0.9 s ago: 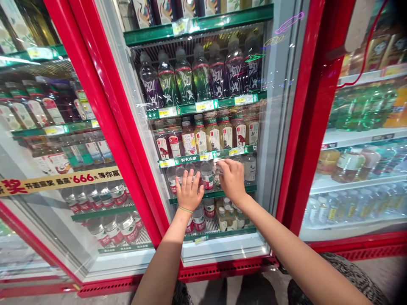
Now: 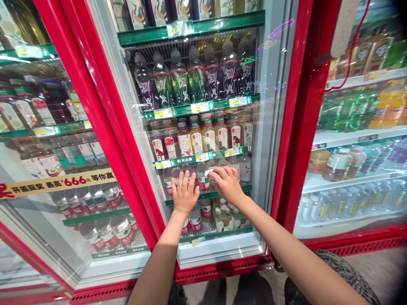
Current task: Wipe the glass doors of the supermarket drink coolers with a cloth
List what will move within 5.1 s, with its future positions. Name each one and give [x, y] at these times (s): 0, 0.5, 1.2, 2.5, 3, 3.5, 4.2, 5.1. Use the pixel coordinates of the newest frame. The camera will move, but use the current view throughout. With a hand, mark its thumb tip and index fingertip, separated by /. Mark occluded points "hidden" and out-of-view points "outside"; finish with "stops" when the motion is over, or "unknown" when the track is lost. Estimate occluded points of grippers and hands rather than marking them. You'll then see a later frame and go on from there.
white cloth: [209, 173] [217, 175] [209, 170] [187, 175] [196, 173] [199, 173] [200, 172] [179, 170]
left hand: [196, 186]/[194, 174] [196, 185]/[195, 174] [196, 186]/[195, 174] [176, 187]/[174, 176] [191, 182]/[193, 170] [188, 175]/[188, 173] [192, 180]/[192, 172] [174, 182]/[179, 175]
right hand: [218, 177]/[211, 173] [223, 177]/[217, 171] [215, 176]/[206, 170] [197, 183]/[186, 175] [206, 178]/[201, 172] [222, 183]/[214, 175] [216, 168]/[210, 156] [216, 169]/[211, 156]

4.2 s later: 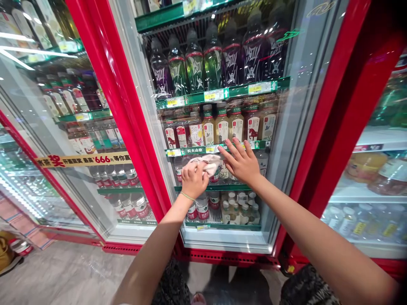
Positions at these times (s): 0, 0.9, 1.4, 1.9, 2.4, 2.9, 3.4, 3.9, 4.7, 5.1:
white cloth: [207, 164] [187, 159] [187, 180] [190, 186] [197, 185] [205, 185] [210, 186] [185, 189] [197, 182] [205, 177]
left hand: [199, 170]/[199, 163] [182, 170]/[187, 164] [179, 182]/[184, 180] [183, 188]/[189, 186] [192, 186]/[197, 185] [199, 187]/[205, 185] [203, 189]/[209, 188] [177, 190]/[184, 187] [191, 189]/[197, 184] [199, 186]/[205, 180]

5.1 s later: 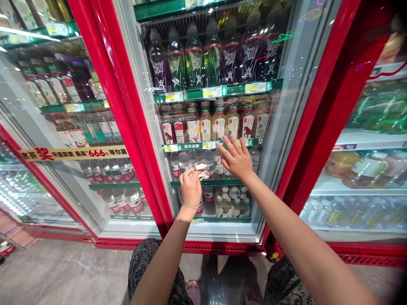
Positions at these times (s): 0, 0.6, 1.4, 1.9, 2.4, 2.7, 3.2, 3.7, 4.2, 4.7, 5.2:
white cloth: [202, 171] [205, 167] [209, 171] [210, 158] [202, 166] [200, 172] [202, 169] [201, 169] [197, 171] [191, 171] [193, 171]
left hand: [196, 179]/[202, 174] [201, 176]/[205, 169] [203, 176]/[209, 170] [204, 165]/[210, 160] [196, 171]/[201, 166] [193, 175]/[199, 171] [192, 173]/[198, 168] [190, 173]/[196, 169] [189, 175]/[194, 172] stops

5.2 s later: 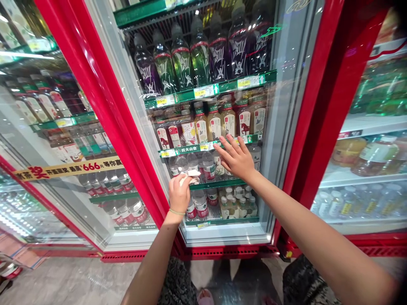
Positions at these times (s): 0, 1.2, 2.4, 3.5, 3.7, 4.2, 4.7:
white cloth: [193, 176] [191, 176] [224, 180] [224, 166] [222, 167] [233, 164] [226, 170]
left hand: [185, 182]/[191, 177] [188, 184]/[190, 175] [218, 182]/[225, 175] [217, 174]/[221, 171] [216, 177]/[219, 173] [212, 182]/[214, 174] [216, 178]/[215, 170]
right hand: [221, 158]/[214, 145] [221, 158]/[215, 145] [231, 179]/[226, 173] [229, 176]/[224, 165] [229, 176]/[221, 170] [230, 174]/[226, 172] [233, 179]/[227, 178]

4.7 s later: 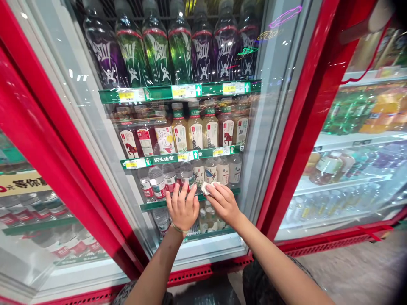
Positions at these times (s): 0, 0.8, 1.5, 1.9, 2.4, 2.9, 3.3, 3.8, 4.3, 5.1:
white cloth: [207, 187] [210, 190] [212, 188] [218, 185] [216, 182] [218, 185] [227, 182] [217, 179] [223, 186] [235, 181]
right hand: [214, 198]/[208, 197] [212, 200]/[207, 199] [215, 194]/[211, 192] [220, 193]/[216, 190] [223, 193]/[215, 184] [227, 193]/[221, 186] [232, 192]/[226, 182] [227, 194]/[218, 183] [232, 193]/[225, 184] [237, 192]/[233, 178]

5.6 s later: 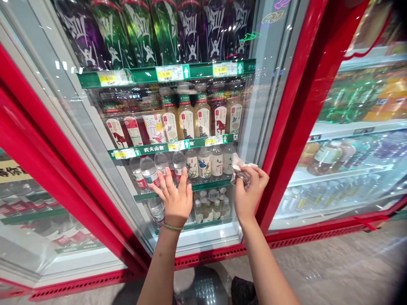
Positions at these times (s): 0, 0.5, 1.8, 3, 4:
white cloth: [240, 169] [231, 170] [254, 168] [254, 169] [243, 166]
left hand: [186, 185]/[185, 168] [188, 185]/[184, 168] [191, 185]/[184, 168] [207, 190]/[211, 174] [208, 191]/[211, 174]
right hand: [237, 177]/[235, 169] [237, 177]/[232, 170] [248, 176]/[246, 167] [253, 175]/[252, 168] [246, 175]/[241, 168]

